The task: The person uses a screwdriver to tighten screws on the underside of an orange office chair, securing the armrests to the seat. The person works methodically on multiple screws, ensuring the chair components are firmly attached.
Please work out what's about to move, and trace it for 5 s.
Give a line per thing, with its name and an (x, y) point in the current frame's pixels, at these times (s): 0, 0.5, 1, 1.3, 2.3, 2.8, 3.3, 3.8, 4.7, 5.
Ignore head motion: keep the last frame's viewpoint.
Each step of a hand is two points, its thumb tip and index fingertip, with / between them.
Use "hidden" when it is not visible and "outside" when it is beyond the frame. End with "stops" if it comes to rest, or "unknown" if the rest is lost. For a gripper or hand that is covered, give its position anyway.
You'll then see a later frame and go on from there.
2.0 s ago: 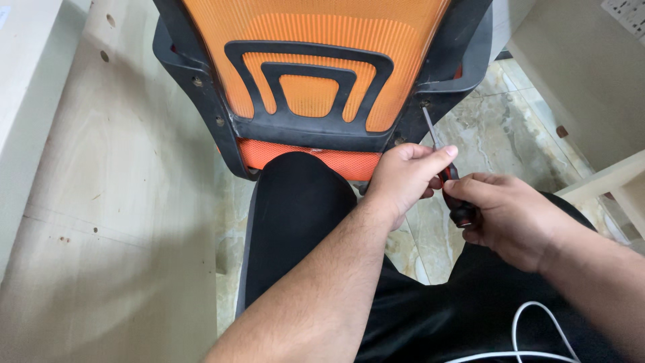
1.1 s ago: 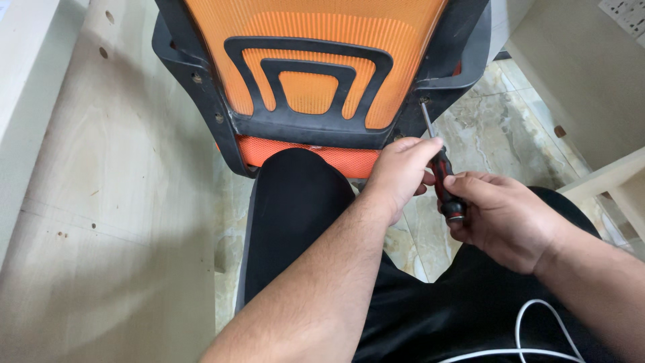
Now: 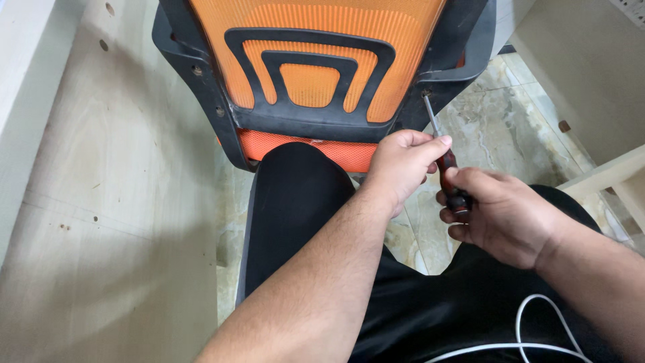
red and black screwdriver: (444, 157) (437, 158) (443, 156) (452, 158) (445, 160) (452, 154) (453, 156) (452, 158) (453, 152) (456, 148)
orange office chair: (319, 82) (319, 82) (319, 82) (319, 82) (319, 82) (319, 82) (319, 82) (319, 82) (320, 86) (331, 86)
left hand: (450, 138)/(443, 147) (446, 136)/(440, 150) (444, 132)/(444, 142) (453, 141)/(444, 148) (455, 141)/(445, 146) (458, 142)/(445, 145) (458, 142)/(447, 143) (461, 143)/(456, 148) (425, 135)/(418, 135) (414, 140)/(405, 137)
right hand: (452, 172)/(444, 185) (455, 176)/(439, 190) (461, 175)/(440, 189) (453, 174)/(451, 180) (453, 173)/(446, 181) (446, 182)/(450, 185) (449, 179)/(450, 181) (443, 172)/(450, 178) (448, 156)/(451, 158) (448, 152)/(453, 155)

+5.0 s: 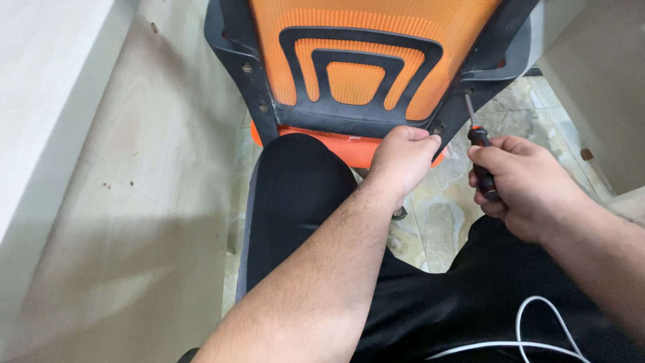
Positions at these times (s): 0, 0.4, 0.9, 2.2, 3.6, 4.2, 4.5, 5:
red and black screwdriver: (481, 147) (509, 126) (393, 166) (428, 154) (486, 178) (455, 170) (440, 160) (428, 155)
orange office chair: (361, 81) (398, 82) (406, 79) (394, 75) (402, 78) (397, 70) (398, 73) (402, 73)
left hand: (438, 139)/(428, 136) (395, 140)/(383, 136) (355, 141)/(315, 125) (391, 161)/(372, 147) (395, 112)/(353, 98) (380, 121)/(374, 127) (360, 119)/(332, 107) (334, 116)/(311, 92)
right hand: (473, 151)/(477, 155) (500, 128)/(503, 131) (401, 173)/(403, 184) (436, 160)/(429, 169) (485, 184)/(474, 192) (460, 178)/(451, 188) (445, 163)/(437, 178) (432, 164)/(436, 181)

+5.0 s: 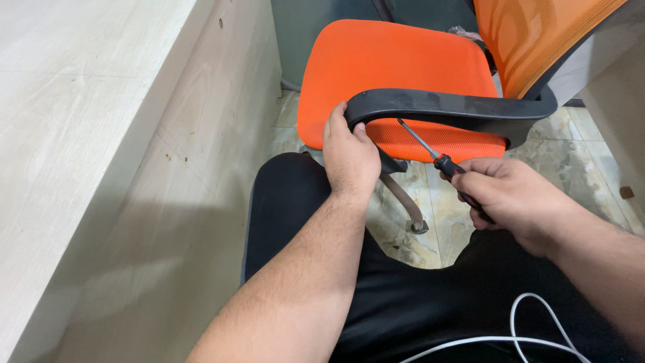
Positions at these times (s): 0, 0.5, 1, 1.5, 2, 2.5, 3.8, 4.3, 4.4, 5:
red and black screwdriver: (450, 169) (462, 189) (463, 189) (460, 182) (462, 187) (466, 186) (447, 183) stops
left hand: (361, 125)/(342, 102) (396, 141)/(377, 110) (399, 143)/(379, 111) (398, 148)/(382, 116) (410, 156)/(395, 121) (415, 158)/(400, 127) (415, 149)/(430, 164) (412, 148)/(423, 160) (411, 147)/(424, 159) (417, 146)/(427, 159)
right hand: (452, 178)/(455, 194) (462, 189)/(463, 203) (469, 189)/(466, 200) (475, 181)/(465, 189) (472, 191)/(463, 192) (483, 214)/(486, 197) (462, 217)/(472, 208) (463, 219)/(476, 200) (465, 211)/(475, 202) (459, 186)/(453, 202)

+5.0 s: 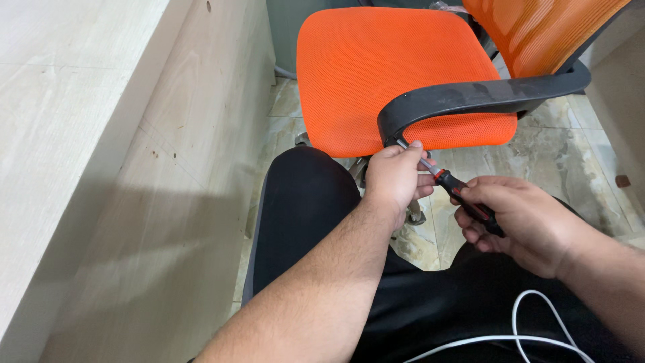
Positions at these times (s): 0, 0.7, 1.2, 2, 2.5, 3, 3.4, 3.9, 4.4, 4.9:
left hand: (416, 143)/(426, 156) (410, 142)/(419, 159) (407, 148)/(387, 151) (424, 151)/(429, 161) (419, 151)/(424, 162) (422, 147)/(430, 162) (424, 150)/(432, 163) (417, 147)/(427, 164) (413, 145)/(423, 162) (410, 145)/(422, 162)
right hand: (460, 186)/(454, 201) (459, 217)/(472, 206) (460, 209)/(477, 204) (469, 211)/(475, 193) (464, 225)/(473, 212) (460, 207)/(461, 209) (468, 217)/(478, 215) (459, 207)/(461, 215) (459, 200)/(458, 215) (467, 200)/(456, 215)

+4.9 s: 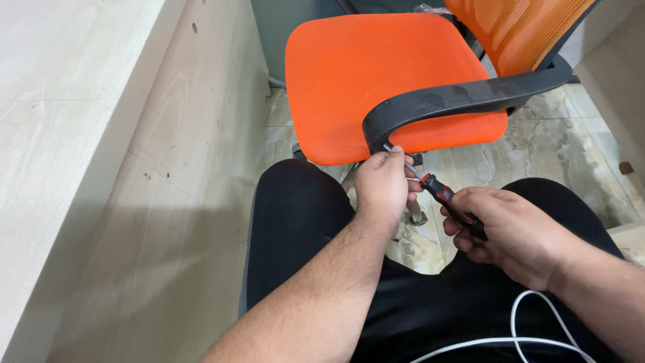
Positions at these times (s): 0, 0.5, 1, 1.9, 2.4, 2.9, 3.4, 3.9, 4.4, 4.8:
right hand: (458, 198)/(448, 213) (453, 196)/(440, 214) (448, 194)/(437, 211) (445, 201)/(445, 218) (444, 195)/(444, 211) (450, 199)/(451, 212) (453, 201)/(451, 206) (459, 186)/(451, 206) (455, 195)/(442, 211) (448, 198)/(441, 211)

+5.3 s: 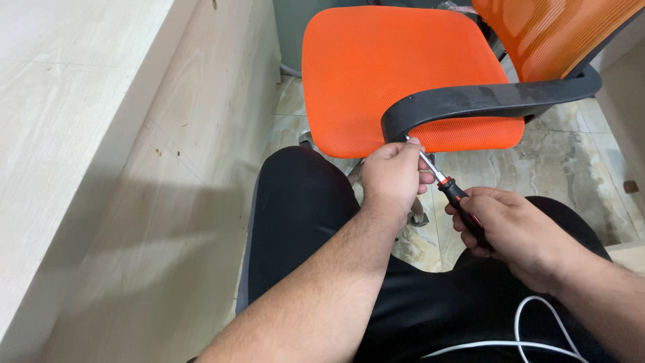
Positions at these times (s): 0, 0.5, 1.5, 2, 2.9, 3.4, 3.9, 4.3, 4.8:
right hand: (457, 196)/(445, 209) (459, 196)/(443, 215) (455, 203)/(457, 218) (453, 206)/(456, 220) (460, 200)/(452, 213) (455, 203)/(456, 211) (452, 221)/(459, 217) (454, 219)/(458, 213) (454, 209)/(454, 205)

